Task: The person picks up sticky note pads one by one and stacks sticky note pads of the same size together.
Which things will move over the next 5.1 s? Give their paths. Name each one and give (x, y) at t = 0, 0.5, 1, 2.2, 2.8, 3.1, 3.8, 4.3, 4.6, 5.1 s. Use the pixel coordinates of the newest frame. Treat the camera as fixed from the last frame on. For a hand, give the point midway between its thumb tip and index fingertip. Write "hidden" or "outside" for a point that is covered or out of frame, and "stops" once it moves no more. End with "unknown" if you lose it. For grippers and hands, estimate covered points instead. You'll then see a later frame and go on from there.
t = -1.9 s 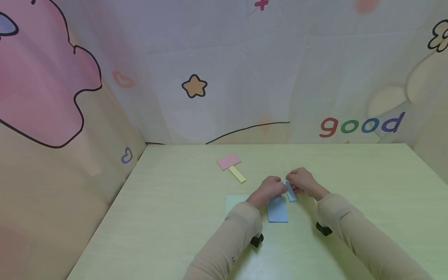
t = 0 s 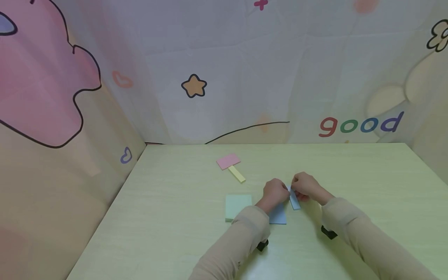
narrow blue sticky note pad: (294, 199) (297, 206) (299, 210) (303, 215) (301, 213) (301, 213) (301, 213) (301, 213) hidden hidden
left hand: (284, 193) (284, 199) (287, 202) (291, 207) (283, 196) (272, 188) (249, 174) (232, 169) (236, 173) (237, 174)
right hand: (290, 185) (291, 190) (293, 194) (297, 198) (292, 191) (286, 187) (274, 182) (260, 175) (253, 173) (246, 172)

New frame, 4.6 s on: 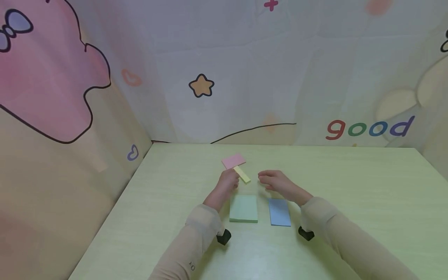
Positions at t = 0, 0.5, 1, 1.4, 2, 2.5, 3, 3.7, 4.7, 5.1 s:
narrow yellow sticky note pad: (242, 174) (242, 174) (243, 174) (249, 175) (252, 175) (253, 175) (258, 178) (262, 180) (267, 183) (271, 183)
left hand: (241, 173) (243, 175) (245, 176) (249, 177) (250, 179) (250, 178) (255, 180) (259, 181) (264, 178) (266, 179)
right hand: (259, 174) (252, 172) (251, 173) (254, 173) (257, 171) (256, 167) (261, 169) (265, 172) (266, 171) (271, 176)

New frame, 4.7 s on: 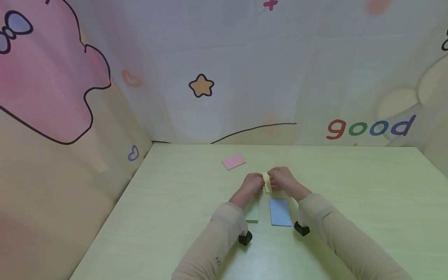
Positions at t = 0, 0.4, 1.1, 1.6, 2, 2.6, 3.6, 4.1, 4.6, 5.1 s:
narrow yellow sticky note pad: (267, 183) (271, 184) (274, 184) (277, 185) (277, 187) (276, 186) (278, 188) (282, 186) (287, 188) (294, 193)
right hand: (267, 171) (271, 176) (274, 175) (276, 175) (275, 175) (275, 175) (275, 174) (277, 173) (281, 174) (288, 178)

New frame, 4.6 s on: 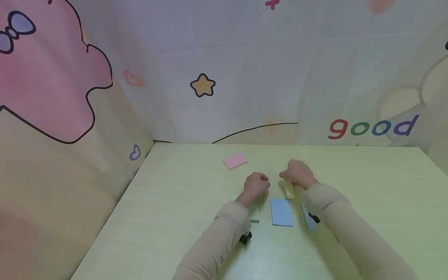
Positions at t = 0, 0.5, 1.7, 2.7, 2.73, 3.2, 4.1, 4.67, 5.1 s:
narrow yellow sticky note pad: (288, 188) (295, 193) (307, 207) (311, 216) stops
left hand: (267, 180) (270, 182) (290, 195) (296, 199) (296, 199) (297, 201) (300, 207) stops
right hand: (283, 174) (289, 178) (298, 191) (302, 199) (302, 199) (302, 200) (305, 193) (309, 194) (308, 196)

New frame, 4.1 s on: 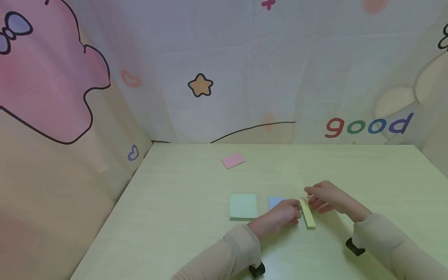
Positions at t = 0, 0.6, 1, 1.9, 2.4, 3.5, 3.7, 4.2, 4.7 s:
right hand: (302, 191) (306, 192) (305, 194) (303, 198) (308, 214) (311, 222) stops

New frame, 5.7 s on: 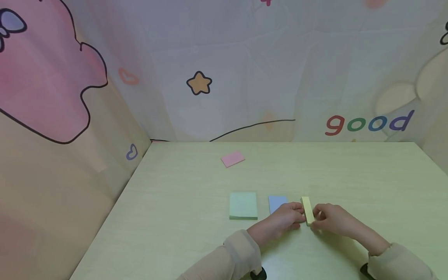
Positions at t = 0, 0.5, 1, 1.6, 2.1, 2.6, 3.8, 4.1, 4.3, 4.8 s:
right hand: (308, 217) (306, 213) (306, 213) (307, 214) (307, 214) (308, 208) (311, 200) (310, 198) (309, 196) (299, 192)

